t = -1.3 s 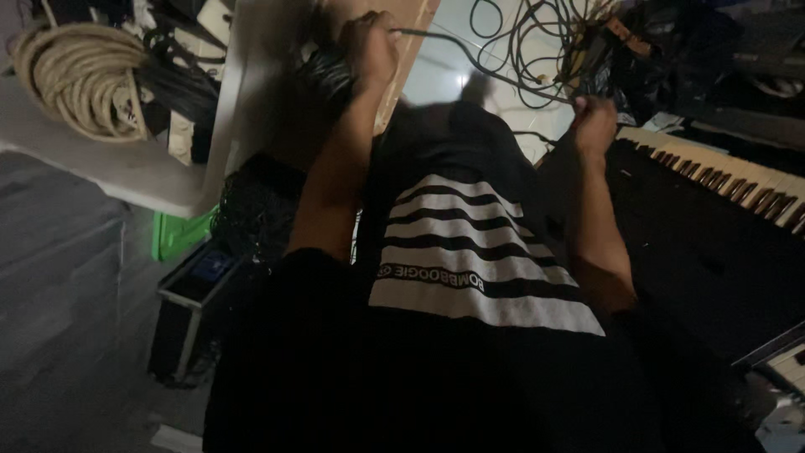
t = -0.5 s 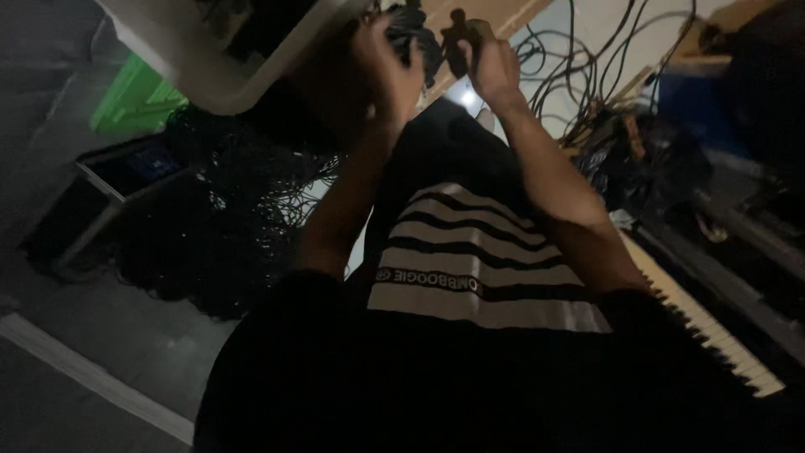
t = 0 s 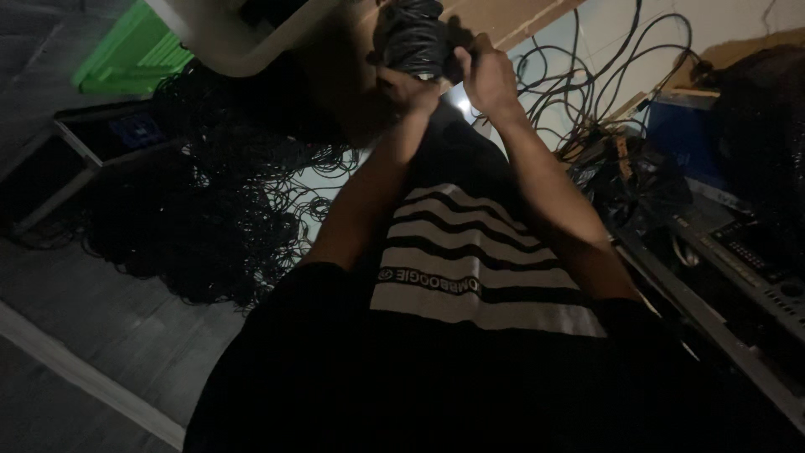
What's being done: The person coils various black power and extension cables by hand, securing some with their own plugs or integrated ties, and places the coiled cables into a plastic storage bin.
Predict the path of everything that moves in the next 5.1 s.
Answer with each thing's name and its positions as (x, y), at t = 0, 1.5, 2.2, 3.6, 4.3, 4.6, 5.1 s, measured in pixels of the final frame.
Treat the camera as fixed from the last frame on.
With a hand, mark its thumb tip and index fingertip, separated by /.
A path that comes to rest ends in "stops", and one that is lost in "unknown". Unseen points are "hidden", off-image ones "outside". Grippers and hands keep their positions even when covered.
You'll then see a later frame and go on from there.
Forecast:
black extension cord with white power strip: (414, 38) (519, 147) (520, 59) (457, 8) outside (457, 7) (439, 6)
left hand: (444, 63)/(381, 47) (470, 95)/(474, 15) (466, 48)/outside (513, 88)/(556, 40) (517, 76)/(528, 59) (550, 111)/(532, 99) (494, 91)/(501, 81)
right hand: (461, 49)/(475, 49) (648, 35)/(620, 59) (511, 158)/(525, 148) (516, 94)/(505, 66) (584, 109)/(584, 108) (569, 116)/(573, 116) (612, 171)/(607, 170)

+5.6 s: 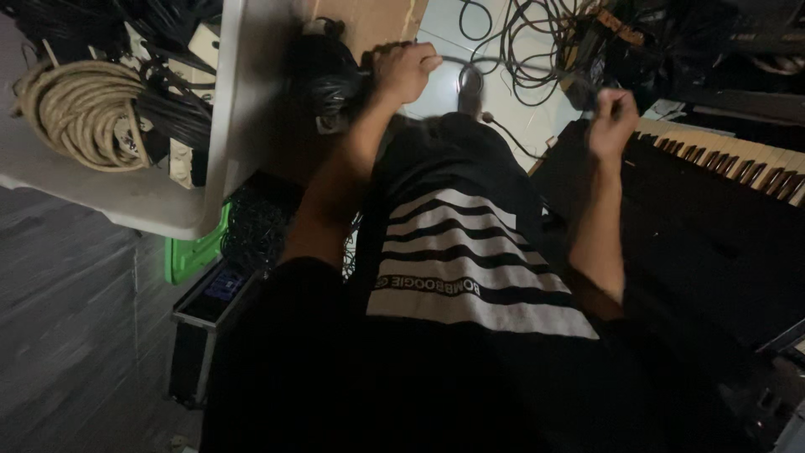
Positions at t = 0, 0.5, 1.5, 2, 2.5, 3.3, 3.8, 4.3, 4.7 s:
black extension cord with white power strip: (327, 76) (323, 81) (340, 45) (338, 49) (341, 48) (351, 57) (369, 77) (419, 82) (340, 8)
left hand: (445, 61)/(443, 62) (426, 38)/(438, 40) (454, 100)/(464, 89) (351, 84)/(289, 59) (359, 78)/(291, 60) (371, 80)/(309, 58) (403, 106)/(351, 60) (412, 114)/(366, 64) (380, 76)/(334, 20)
right hand: (589, 98)/(586, 96) (479, 105)/(485, 106) outside (496, 57)/(514, 19) (392, 72)/(391, 58) (476, 74)/(487, 80) (515, 15)/outside (445, 32)/(448, 9) (488, 82)/(500, 93)

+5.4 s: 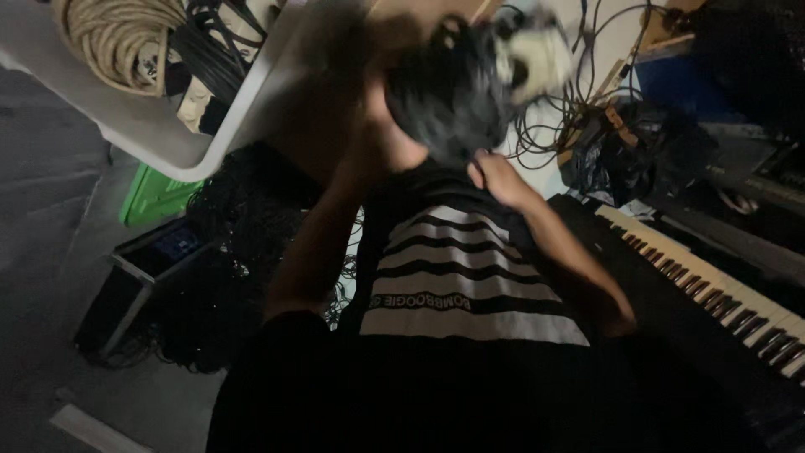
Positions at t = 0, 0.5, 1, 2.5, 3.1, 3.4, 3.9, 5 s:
black extension cord with white power strip: (459, 91) (483, 137) (398, 53) (479, 134) (449, 46) (479, 150) (460, 74) (493, 143)
left hand: (433, 127)/(433, 62) (455, 151)/(466, 83) (359, 49)/(372, 10) (445, 137)/(460, 86) (426, 110)/(416, 44) (452, 159)/(463, 100) (419, 113)/(426, 57) (447, 169)/(460, 105)
right hand: (482, 148)/(487, 178) (515, 63)/(520, 97) (644, 171)/(636, 183) (563, 127)/(577, 143) (509, 152)/(508, 162) (533, 50)/(554, 84) (539, 148)/(545, 171) (509, 10)/(515, 21)

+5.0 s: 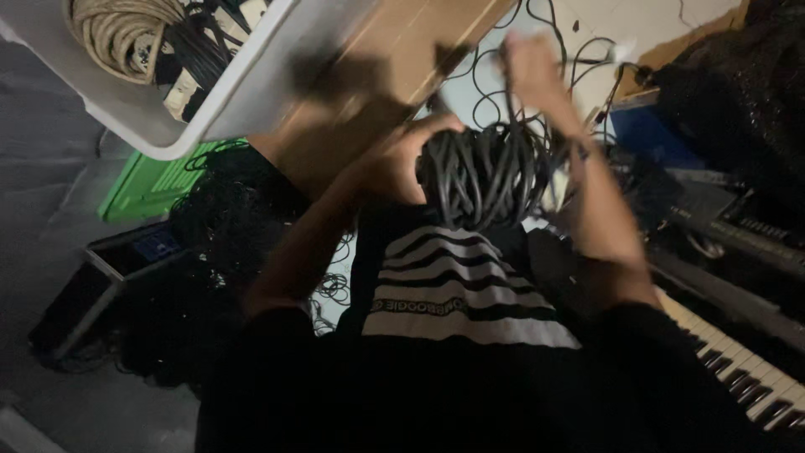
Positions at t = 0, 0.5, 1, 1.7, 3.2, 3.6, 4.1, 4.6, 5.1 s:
black extension cord with white power strip: (484, 174) (419, 129) (441, 170) (491, 167) (455, 114) (450, 52) (452, 59) (466, 84) (441, 88)
left hand: (444, 188)/(461, 132) (398, 144)/(396, 102) (404, 178)/(410, 141) (437, 172)/(443, 130) (432, 143)/(431, 76) (443, 127)/(426, 52) (439, 157)/(434, 93) (450, 146)/(447, 115) (438, 150)/(389, 94)
right hand: (506, 65)/(509, 75) (543, 130)/(562, 124) (506, 15)/(515, 32) (460, 148)/(470, 161) (524, 144)/(538, 155) (505, 153)/(496, 158) (544, 149)/(545, 172) (470, 160)/(479, 170) (455, 155)/(511, 136)

